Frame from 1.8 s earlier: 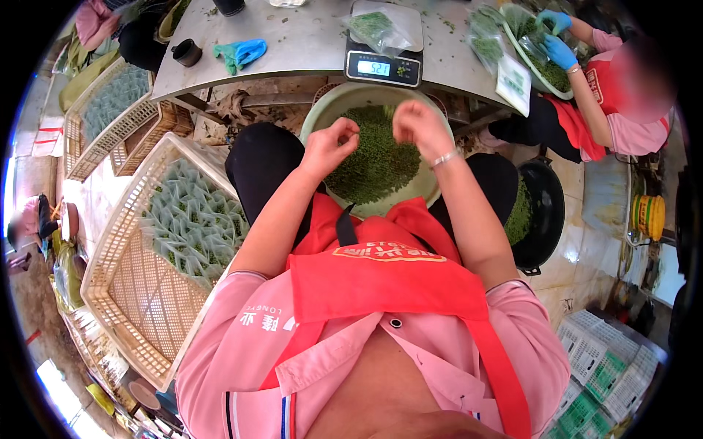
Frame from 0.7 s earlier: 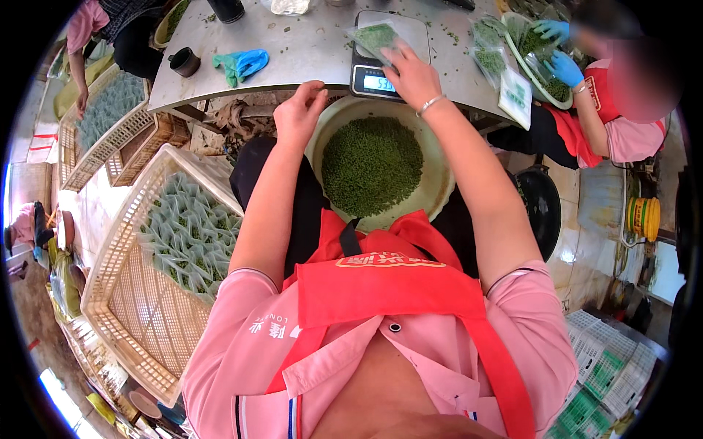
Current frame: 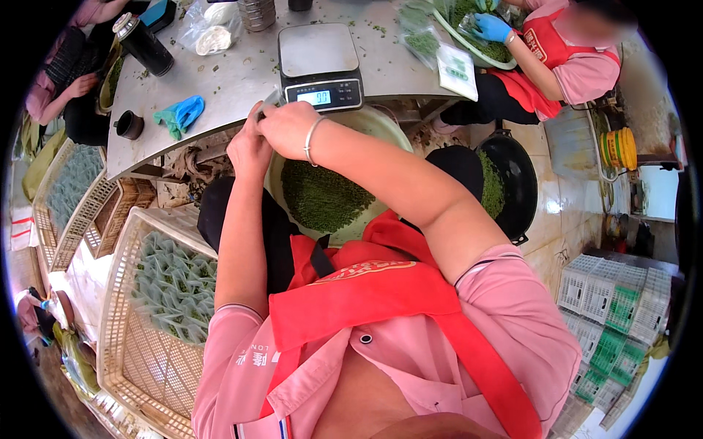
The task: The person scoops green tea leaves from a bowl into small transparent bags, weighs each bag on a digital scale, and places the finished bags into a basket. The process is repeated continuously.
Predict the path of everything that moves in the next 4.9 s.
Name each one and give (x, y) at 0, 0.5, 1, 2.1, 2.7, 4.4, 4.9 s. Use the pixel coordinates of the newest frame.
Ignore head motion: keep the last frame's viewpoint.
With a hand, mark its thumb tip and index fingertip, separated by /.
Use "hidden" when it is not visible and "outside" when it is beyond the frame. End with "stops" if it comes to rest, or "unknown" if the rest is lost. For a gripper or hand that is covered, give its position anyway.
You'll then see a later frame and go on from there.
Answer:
clear bag of green leaves: (270, 101) (262, 108) (227, 133) (138, 303) hidden hidden hidden
clear bag of green leaves: (422, 46) (424, 44) (332, 24) (313, 57) stops
left hand: (271, 127)/(261, 103) (261, 116)/(243, 107) (205, 143)/(208, 131) (136, 303)/(126, 303) (336, 196)/(328, 173) (313, 170)/(316, 171) (294, 151)/(295, 147)
right hand: (276, 135)/(273, 132) (433, 65)/(443, 49) (346, 39)/(338, 31) (333, 222)/(340, 215) (333, 187)/(332, 182) (330, 162)/(329, 161) (333, 104)/(332, 89)

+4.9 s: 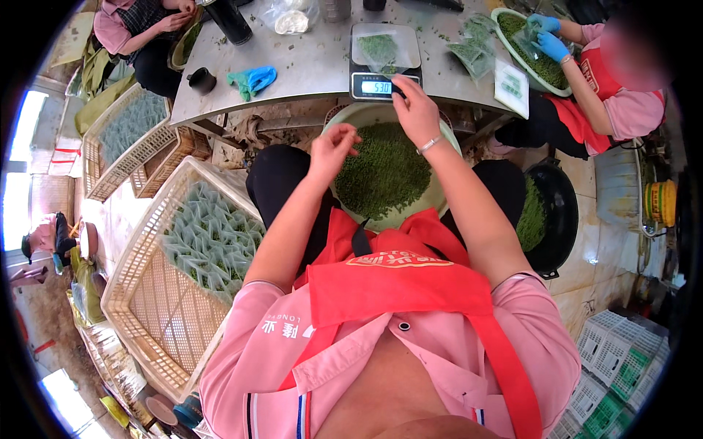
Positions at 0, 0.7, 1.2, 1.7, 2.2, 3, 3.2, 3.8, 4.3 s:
clear bag of green leaves: (379, 50) (327, 85) (332, 90) (324, 98) (181, 183) (169, 245) (169, 242) (169, 242) hidden
clear bag of green leaves: (472, 57) (472, 57) (472, 57) (467, 48) (375, 50) stops
left hand: (351, 132)/(353, 129) (328, 109)/(318, 91) (329, 108)/(318, 90) (320, 100)/(313, 94) (178, 186)/(178, 178) (167, 241)/(160, 242) (150, 241)/(142, 240) (140, 233)/(135, 233) (246, 157)/(243, 150)
right hand: (393, 96)/(394, 83) (331, 106)/(329, 103) (345, 109)/(333, 103) (458, 43)/(456, 41) (403, 86)/(399, 71) (389, 164)/(383, 159) (384, 168)/(379, 163) (390, 173)/(385, 168) (367, 212)/(359, 206)

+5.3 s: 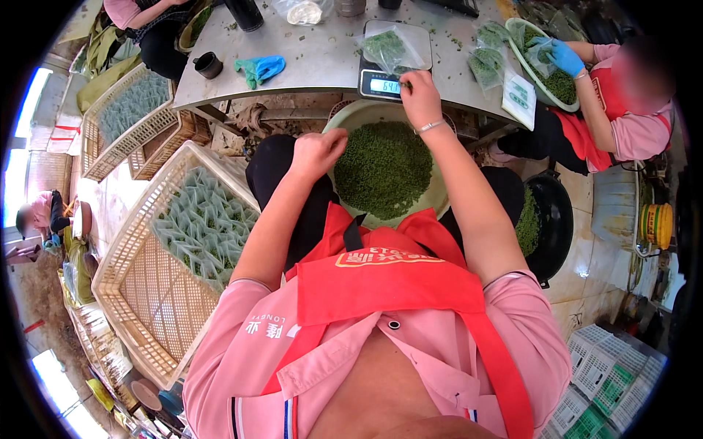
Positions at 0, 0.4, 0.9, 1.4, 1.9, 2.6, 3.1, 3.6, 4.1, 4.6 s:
clear bag of green leaves: (388, 49) (388, 49) (388, 49) (388, 49) (388, 49) (388, 49) (388, 49) (365, 47) (335, 78) (333, 79)
left hand: (344, 141)/(344, 134) (380, 151)/(382, 140) (379, 158)/(376, 159) (380, 158)/(376, 157) (376, 151)/(376, 142) (377, 149)/(378, 142) (297, 74)/(296, 69) (339, 90)/(328, 75) (330, 99)/(324, 83) (338, 87)/(317, 79)
right hand: (403, 87)/(401, 78) (379, 141)/(383, 142) (395, 134)/(397, 125) (403, 83)/(399, 71) (401, 97)/(404, 88) (392, 105)/(393, 102) (408, 110)/(407, 107) (378, 72)/(375, 68) (340, 105)/(339, 103) (501, 61)/(499, 46)

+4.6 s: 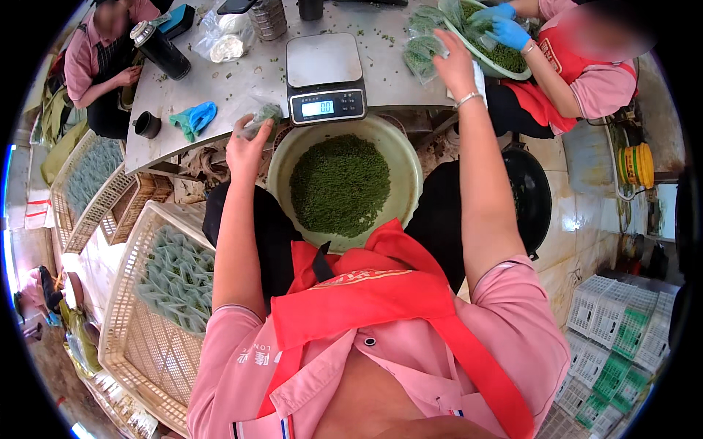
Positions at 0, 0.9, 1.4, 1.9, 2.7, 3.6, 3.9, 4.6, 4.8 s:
clear bag of green leaves: (261, 116) (130, 312) (149, 302) (147, 321) hidden hidden hidden hidden hidden
clear bag of green leaves: (423, 57) (313, 68) stops
left hand: (269, 122)/(250, 117) (129, 304)/(130, 306) (154, 298)/(151, 306) (209, 311)/(200, 309) (241, 294)/(235, 295) (327, 172)/(321, 152) (325, 173)/(326, 172) (316, 177)/(309, 183) (313, 180)/(306, 183)
right hand: (433, 48)/(428, 33) (350, 122)/(342, 111) (335, 201)/(328, 194) (354, 226)/(351, 222) (358, 186)/(355, 180) (332, 155)/(333, 151) (332, 165)/(332, 162) (331, 108)/(322, 88) (332, 102)/(326, 92)

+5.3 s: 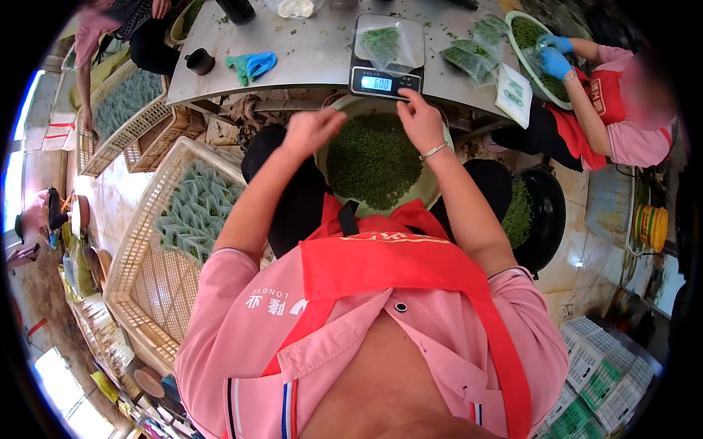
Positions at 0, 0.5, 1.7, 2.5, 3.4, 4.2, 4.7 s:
clear bag of green leaves: (383, 46) (383, 46) (382, 43) (330, 79) (274, 94) (179, 250) hidden
clear bag of green leaves: (466, 60) (466, 60) (466, 60) (466, 60) (403, 18) (373, 48) (373, 48)
left hand: (342, 119)/(335, 121) (328, 99)/(320, 104) (330, 96)/(325, 90) (322, 99)/(318, 76) (260, 97)/(263, 93) (186, 242)/(174, 254) (255, 137)/(242, 124)
right hand: (400, 106)/(401, 93) (397, 96)/(399, 80) (391, 78)/(386, 63) (329, 103)/(325, 100) (420, 33)/(408, 19) (372, 186)/(372, 179) (384, 198)/(385, 197)

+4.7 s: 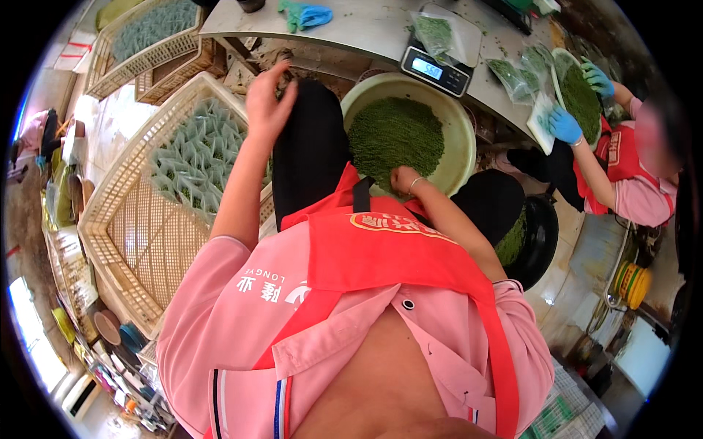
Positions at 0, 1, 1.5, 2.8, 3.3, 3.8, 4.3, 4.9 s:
clear bag of green leaves: (439, 36) (439, 36) (439, 36) (436, 31) (384, 50) (380, 48) (341, 51) (128, 189)
clear bag of green leaves: (511, 79) (511, 79) (511, 79) (511, 79) (511, 79) (511, 79) (486, 46) (446, 34)
left hand: (292, 83)/(284, 65) (397, 118)/(403, 104) (397, 123)/(398, 118) (379, 65)/(374, 59) (381, 68)/(374, 46) (377, 60)/(364, 43) (328, 47)/(330, 42) (125, 186)/(128, 191)
right hand: (394, 184)/(394, 183) (408, 112)/(411, 108) (424, 108)/(426, 104) (436, 57)/(436, 48) (387, 68)/(384, 65) (448, 77)/(446, 64) (499, 50)/(498, 45) (440, 102)/(436, 92)

